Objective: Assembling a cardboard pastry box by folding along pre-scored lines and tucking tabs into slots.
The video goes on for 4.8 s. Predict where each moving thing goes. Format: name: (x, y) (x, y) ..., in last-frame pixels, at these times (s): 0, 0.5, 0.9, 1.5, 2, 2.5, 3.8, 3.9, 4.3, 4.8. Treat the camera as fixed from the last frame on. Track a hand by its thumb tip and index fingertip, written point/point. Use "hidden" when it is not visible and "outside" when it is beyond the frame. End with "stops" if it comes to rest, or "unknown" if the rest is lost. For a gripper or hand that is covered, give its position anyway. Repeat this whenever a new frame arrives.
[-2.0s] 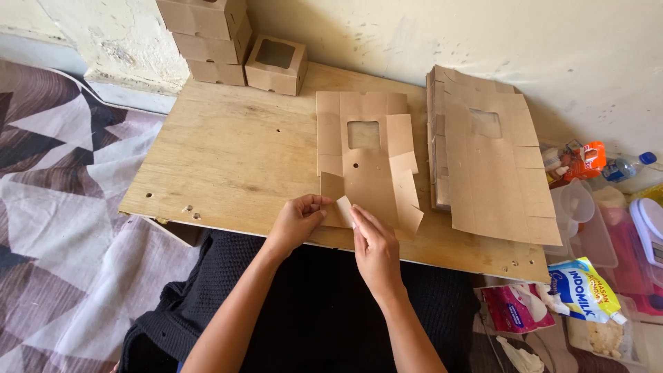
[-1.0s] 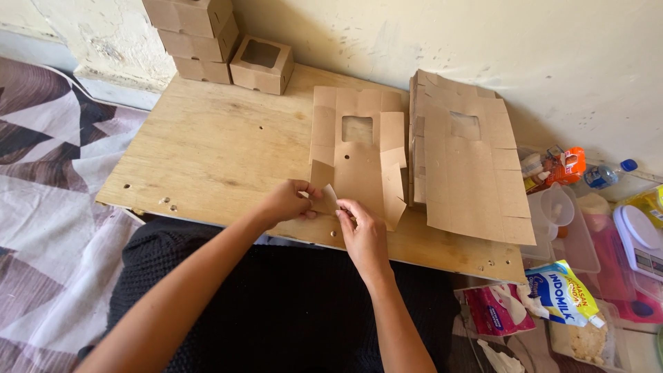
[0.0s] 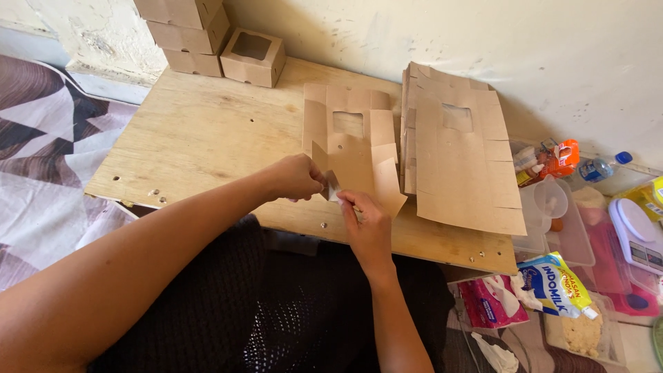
brown cardboard pastry box blank with window: (350, 148) (359, 146) (358, 147) (344, 145) (337, 139) (337, 137) (328, 133) stops
left hand: (316, 189)/(322, 188) (325, 190)/(332, 192) (320, 204)/(328, 199) (307, 191)/(306, 188) (308, 195)/(307, 182) (313, 190)/(309, 184) (310, 191)/(305, 177) stops
right hand: (343, 199)/(336, 195) (354, 205)/(347, 197) (349, 205)/(340, 193) (320, 204)/(318, 189) (318, 194)/(320, 180) (315, 195)/(316, 180) (315, 192)/(318, 175) (315, 191)/(316, 174) (316, 193)/(318, 172) (319, 199)/(321, 179)

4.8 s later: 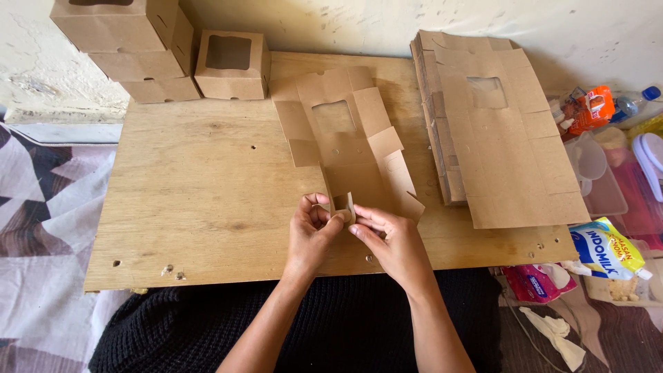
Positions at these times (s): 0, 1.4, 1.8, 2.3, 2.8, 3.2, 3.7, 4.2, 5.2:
brown cardboard pastry box blank with window: (346, 147) (349, 148) (350, 147) (361, 145) (361, 145) (354, 145) (358, 146) (362, 147) (351, 143)
left hand: (342, 218)/(329, 202) (342, 217)/(326, 203) (345, 216)/(327, 202) (337, 217)/(329, 202) (331, 213)/(318, 194) (348, 224)/(353, 205) (349, 231)/(364, 212) (346, 230)/(361, 209) (343, 218)/(348, 200)
right hand: (355, 231)/(350, 205) (357, 223)/(348, 202) (357, 221)/(348, 200) (360, 220)/(352, 199) (354, 253)/(360, 236) (364, 219)/(368, 220) (366, 222)/(367, 227) (366, 222)/(371, 233) (376, 219)/(378, 225)

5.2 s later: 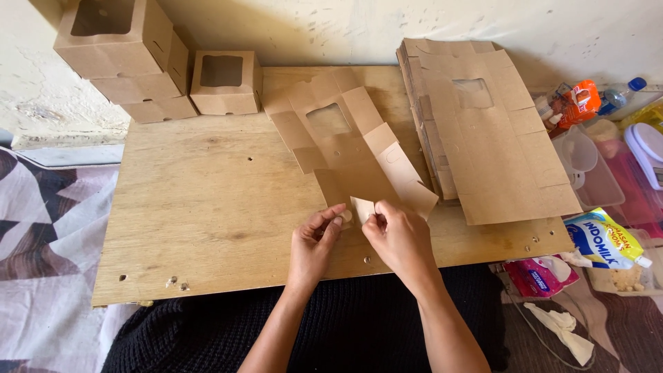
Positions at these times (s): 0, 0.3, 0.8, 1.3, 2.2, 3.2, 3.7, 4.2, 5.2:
left hand: (341, 222)/(345, 204) (340, 222)/(320, 196) (341, 218)/(325, 197) (337, 217)/(324, 200) (335, 218)/(317, 210) (333, 223)/(315, 219) (332, 222)/(314, 221) (338, 223)/(320, 223) (338, 224)/(324, 223)
right hand: (372, 221)/(375, 227) (356, 215)/(356, 215) (352, 215)/(347, 213) (351, 215)/(346, 215) (347, 216)/(339, 226) (347, 225)/(339, 223) (348, 224)/(340, 223) (345, 224)/(338, 224) (345, 227)/(345, 234)

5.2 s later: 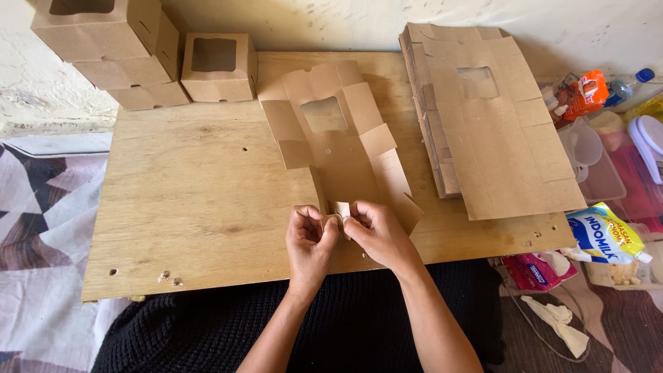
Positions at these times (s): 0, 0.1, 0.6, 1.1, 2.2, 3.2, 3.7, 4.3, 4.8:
left hand: (336, 220)/(322, 218) (336, 220)/(322, 218) (340, 223)/(324, 207) (346, 217)/(331, 201) (348, 211)/(335, 197) (344, 210)/(324, 207) (342, 210)/(320, 206) (341, 209)/(321, 210) (343, 211)/(333, 201)
right hand: (344, 223)/(343, 230) (344, 223)/(345, 231) (349, 221)/(354, 227) (358, 213)/(364, 215) (367, 221)/(356, 213) (358, 221)/(350, 215) (356, 221)/(347, 213) (356, 219)/(349, 210) (359, 217)/(349, 208)

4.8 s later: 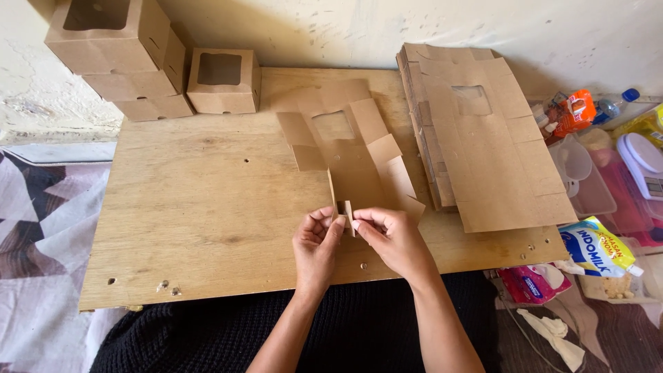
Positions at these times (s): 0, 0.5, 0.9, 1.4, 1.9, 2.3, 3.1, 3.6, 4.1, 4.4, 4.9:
brown cardboard pastry box blank with window: (348, 153) (360, 156) (364, 158) (357, 158) (344, 160) (335, 162) (334, 163) (329, 165) (327, 168) (328, 167) (333, 156)
left hand: (343, 219)/(333, 210) (342, 221)/(340, 208) (337, 218)/(336, 206) (350, 223)/(359, 219) (340, 224)/(339, 233) (331, 240)/(343, 234) (341, 232)/(337, 239) (331, 226)/(335, 224) (303, 219)/(316, 210) (336, 244)/(326, 216) (372, 235)/(372, 214)
right hand: (358, 225)/(349, 216) (353, 223)/(348, 221) (349, 222)/(348, 228) (349, 225)/(344, 231) (352, 230)/(349, 239) (355, 230)/(354, 244) (359, 235)/(356, 236) (350, 228)/(353, 237) (327, 246)/(341, 250) (364, 225)/(365, 223) (402, 199)/(394, 187)

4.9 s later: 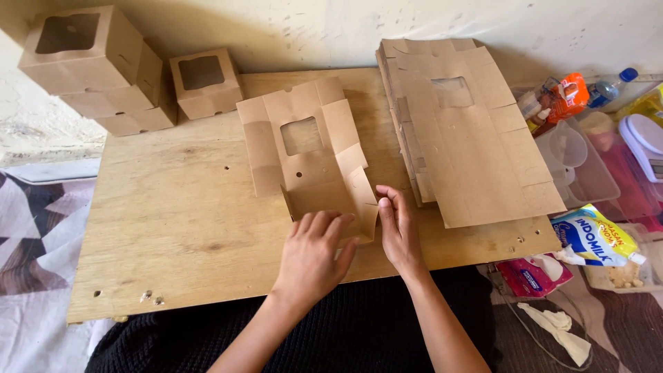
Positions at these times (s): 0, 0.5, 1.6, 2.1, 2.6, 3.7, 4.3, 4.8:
brown cardboard pastry box blank with window: (311, 161) (314, 159) (302, 162) (302, 162) (308, 162) (325, 155) (335, 151) (333, 151)
left hand: (354, 240)/(352, 218) (368, 243)/(346, 231) (339, 233)/(336, 233) (330, 223)/(338, 225) (325, 219)/(334, 218) (340, 224)/(339, 230) (347, 241)/(347, 229) (346, 243)/(350, 231)
right hand: (383, 201)/(376, 189) (390, 200)/(378, 189) (375, 204)/(363, 212) (365, 216)/(358, 222) (354, 220)/(358, 229) (350, 226)/(354, 231) (356, 222)/(360, 225) (356, 223)/(357, 223)

